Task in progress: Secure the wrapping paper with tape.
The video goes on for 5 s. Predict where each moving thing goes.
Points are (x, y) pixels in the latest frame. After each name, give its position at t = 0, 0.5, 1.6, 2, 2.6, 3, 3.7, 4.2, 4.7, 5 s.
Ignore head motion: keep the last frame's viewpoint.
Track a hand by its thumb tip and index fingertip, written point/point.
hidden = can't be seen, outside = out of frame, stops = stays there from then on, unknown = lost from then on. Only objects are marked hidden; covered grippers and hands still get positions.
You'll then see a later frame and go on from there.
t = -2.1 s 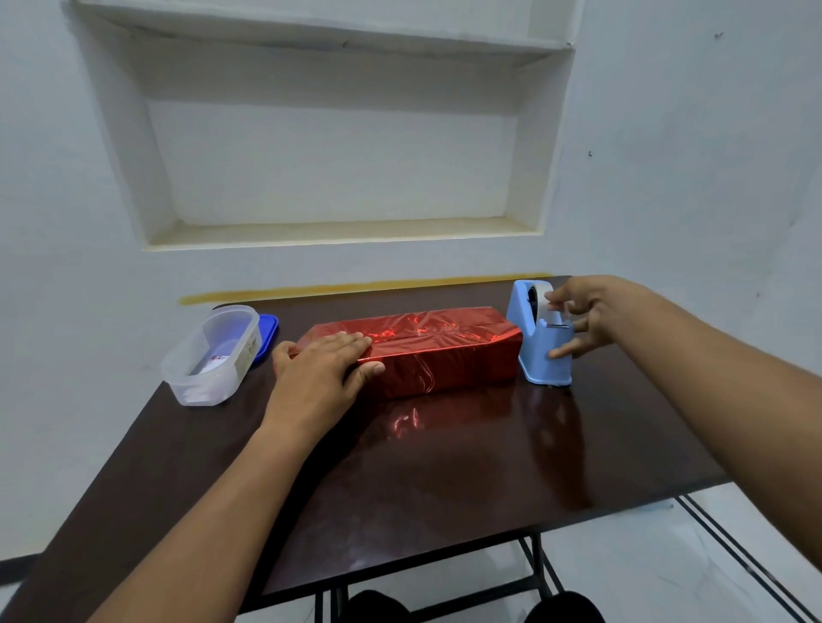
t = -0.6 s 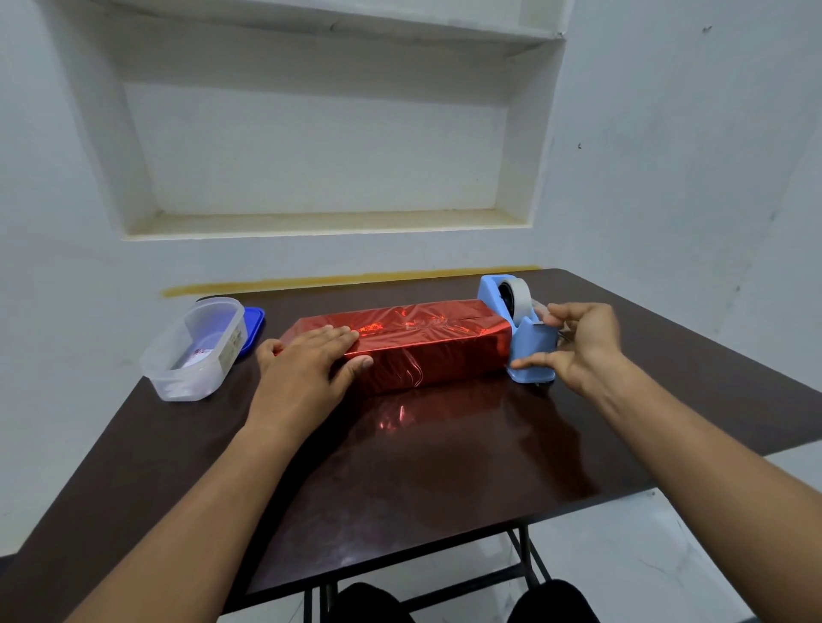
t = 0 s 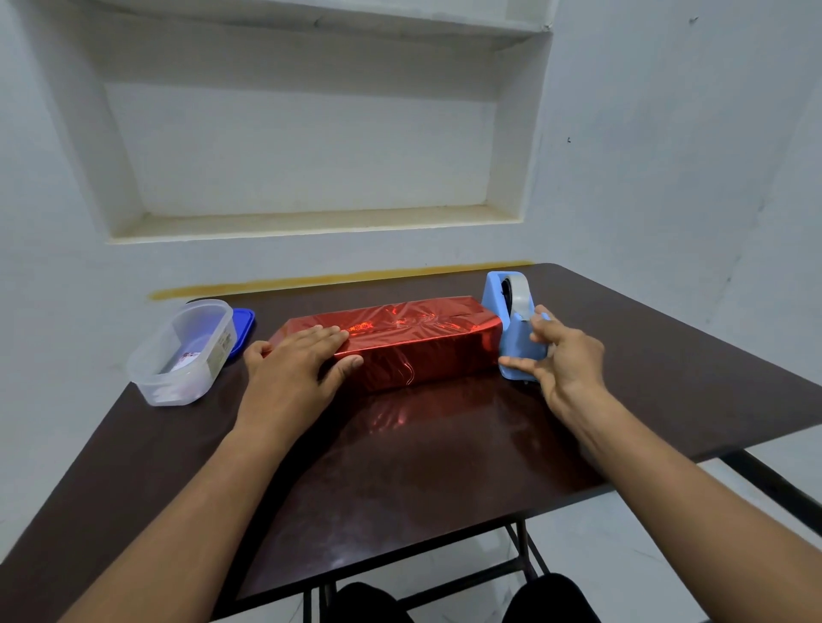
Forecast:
strip of clear tape: hidden (530, 327) (407, 304) (347, 315) (340, 332) (341, 335) (346, 336) (354, 335) (366, 339) (359, 338)
left hand: (357, 357)/(345, 330) (358, 358)/(345, 328) (355, 359)/(324, 324) (352, 366)/(306, 305) (350, 366)/(324, 329) (355, 360)/(341, 333) stops
right hand: (523, 330)/(524, 330) (523, 333)/(528, 328) (413, 308)/(420, 324) (362, 319)/(368, 328) (353, 333)/(361, 339) (344, 337)/(359, 342) (353, 335)/(374, 323) (378, 328)/(389, 323) (401, 318)/(394, 314) (355, 327)/(375, 324)

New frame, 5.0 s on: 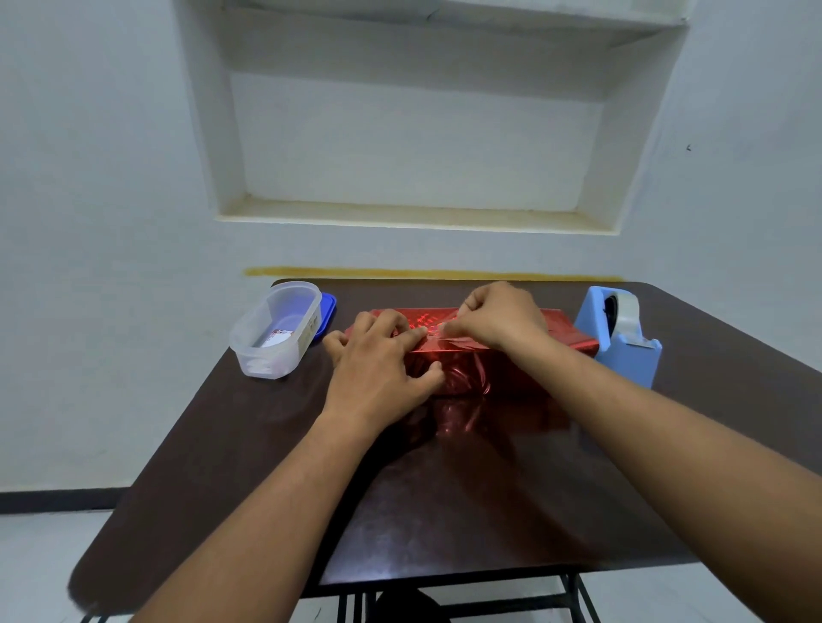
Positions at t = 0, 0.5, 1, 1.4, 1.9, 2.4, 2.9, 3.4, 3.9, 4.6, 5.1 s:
strip of clear tape: hidden hidden hidden hidden hidden hidden (632, 348) (635, 362) (582, 317) (419, 310) (406, 304)
left hand: (442, 360)/(426, 330) (442, 361)/(425, 327) (440, 359)/(424, 325) (438, 359)/(423, 327) (438, 361)/(421, 327) (437, 360)/(420, 326) (437, 361)/(421, 325) (439, 360)/(420, 323) (437, 369)/(410, 327) (412, 310)/(412, 307) (395, 305)/(393, 305)
right hand: (442, 326)/(464, 326) (447, 333)/(464, 333) (485, 322)/(479, 321) (626, 322)/(627, 329) (631, 344)/(638, 352) (642, 335)/(644, 329) (634, 356)/(642, 349) (637, 376)/(639, 366) (587, 322)/(580, 329) (421, 314)/(417, 313) (422, 309)/(433, 272)

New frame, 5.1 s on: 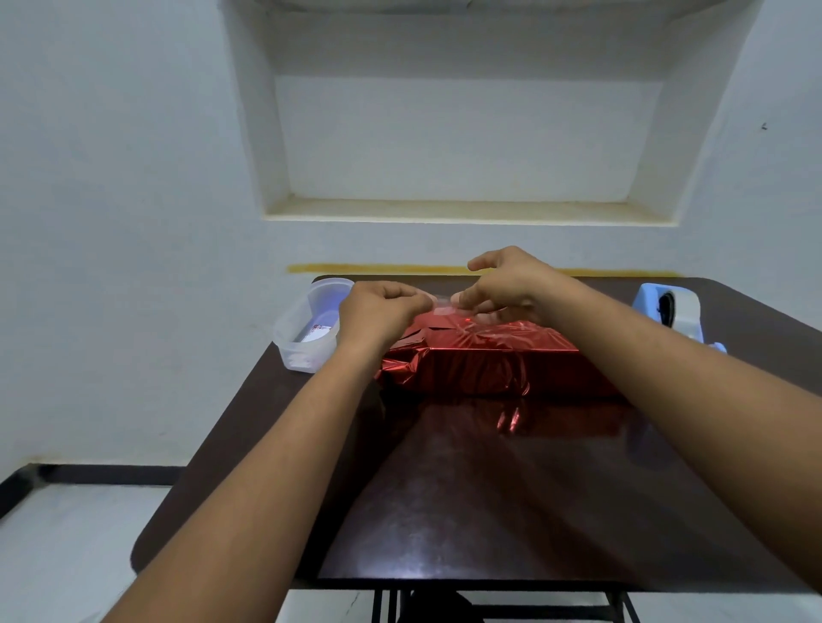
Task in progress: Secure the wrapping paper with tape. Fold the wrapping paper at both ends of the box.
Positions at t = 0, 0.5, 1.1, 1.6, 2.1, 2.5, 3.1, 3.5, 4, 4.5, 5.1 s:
box wrapped in red foil: (501, 351) (501, 351) (501, 351) (501, 351) (499, 350) (454, 351) (485, 287) stops
strip of clear tape: (442, 302) (448, 319) (442, 322) (447, 324) hidden hidden hidden hidden hidden hidden hidden
left hand: (430, 302)/(429, 302) (447, 327)/(417, 322) (426, 317)/(420, 325) (446, 314)/(418, 332) (441, 325)/(458, 312) (433, 325)/(429, 319) (472, 135)/(448, 214) (421, 174)/(419, 179) (533, 180)/(526, 138) (501, 191)/(502, 153) (486, 170)/(488, 155)
right hand: (458, 306)/(469, 269) (456, 329)/(468, 310) (462, 316)/(476, 291) (453, 320)/(462, 301) (460, 315)/(465, 318) (498, 305)/(496, 312) (570, 163)/(534, 224) (523, 153)/(517, 197) (542, 123)/(541, 114) (529, 162)/(522, 158) (545, 123)/(525, 128)

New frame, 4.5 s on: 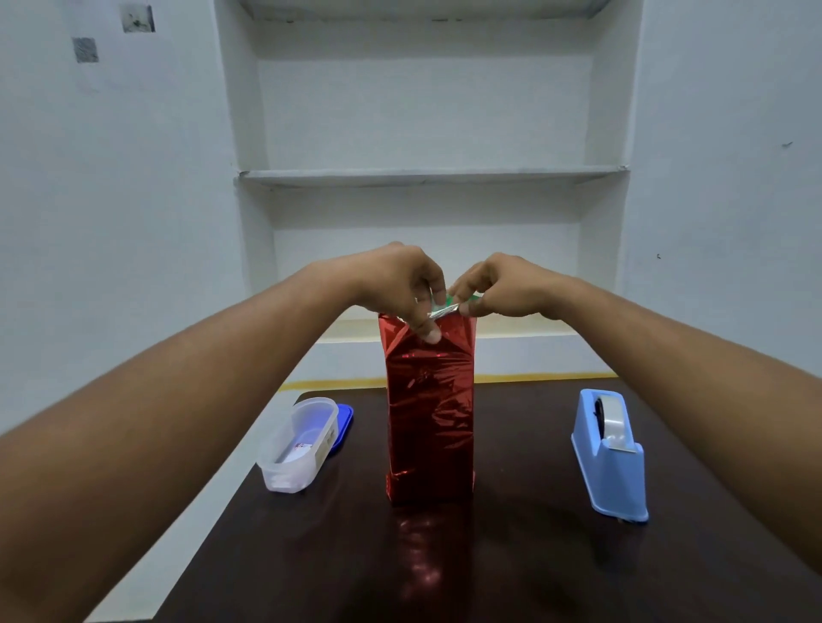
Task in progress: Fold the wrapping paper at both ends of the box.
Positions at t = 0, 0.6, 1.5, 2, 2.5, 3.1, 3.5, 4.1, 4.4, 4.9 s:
left hand: (438, 335)/(438, 306) (428, 319)/(429, 307) (457, 325)/(444, 307) (385, 238)/(398, 249) (409, 325)/(411, 332) (440, 363)/(436, 341) (446, 390)/(437, 341) (458, 337)/(456, 337) (404, 291)/(412, 295) (442, 362)/(434, 337)
right hand: (460, 310)/(454, 308) (466, 286)/(453, 289) (490, 289)/(460, 288) (464, 265)/(458, 288) (472, 326)/(468, 329) (445, 347)/(438, 341) (439, 345)/(452, 352) (453, 352)/(459, 353) (432, 350)/(457, 350) (447, 355)/(451, 350)

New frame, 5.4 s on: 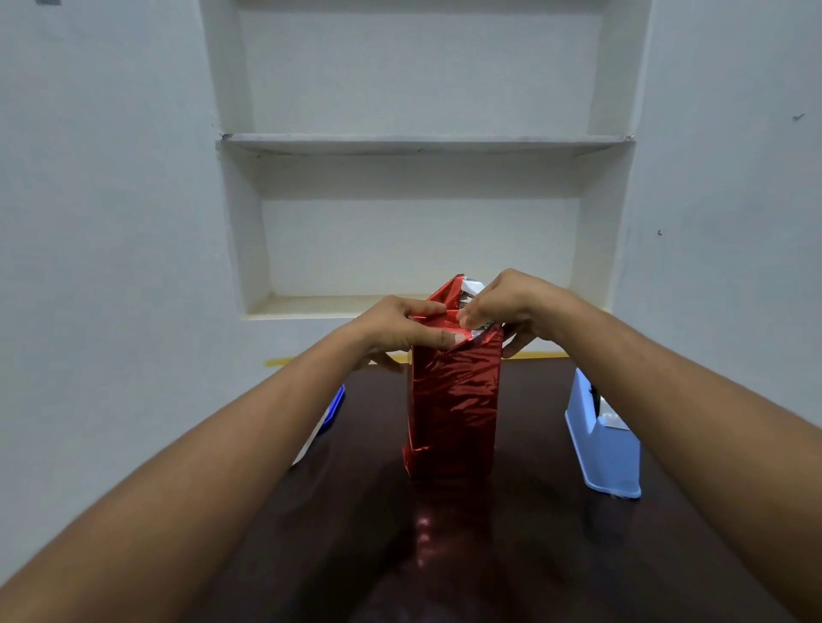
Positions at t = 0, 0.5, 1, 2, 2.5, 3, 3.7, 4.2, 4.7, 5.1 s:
strip of clear tape: hidden hidden hidden (616, 431) (617, 429) (600, 388) (451, 289) (460, 317) (457, 311) (454, 318)
left hand: (466, 341)/(451, 308) (470, 319)/(457, 306) (456, 323)/(456, 310) (455, 322)/(452, 308) (457, 326)/(454, 312) (456, 325)/(453, 309) (452, 336)/(449, 315) (457, 329)/(452, 310) (456, 328)/(450, 309) (451, 326)/(447, 306)
right hand: (467, 330)/(468, 326) (471, 330)/(468, 324) (616, 391)/(615, 398) (618, 440)/(631, 438) (629, 438)/(641, 447) (599, 393)/(595, 399) (459, 285)/(477, 283) (463, 316)/(478, 304) (454, 316)/(484, 302) (458, 327)/(458, 319)

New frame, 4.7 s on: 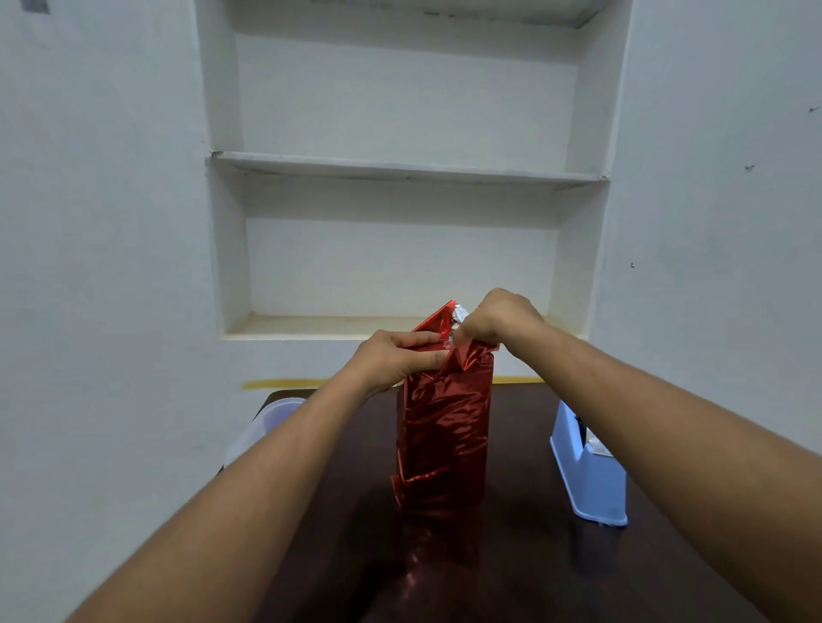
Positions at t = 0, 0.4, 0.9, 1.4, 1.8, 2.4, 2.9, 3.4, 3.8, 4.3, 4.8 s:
left hand: (451, 355)/(444, 336) (446, 353)/(441, 332) (448, 355)/(446, 334) (462, 304)/(459, 323) (458, 257)/(457, 267) (471, 287)/(483, 285) (451, 262)/(464, 261) (470, 342)/(462, 314) (465, 349)/(465, 342) (456, 357)/(454, 366) (441, 356)/(441, 338)
right hand: (448, 343)/(477, 329) (452, 354)/(452, 345) (451, 348)/(454, 342) (491, 376)/(471, 332) (472, 375)/(476, 334) (474, 378)/(471, 343) (476, 378)/(468, 343) (472, 375)/(451, 338) (474, 328)/(453, 352) (457, 350)/(442, 343) (456, 351)/(438, 339)

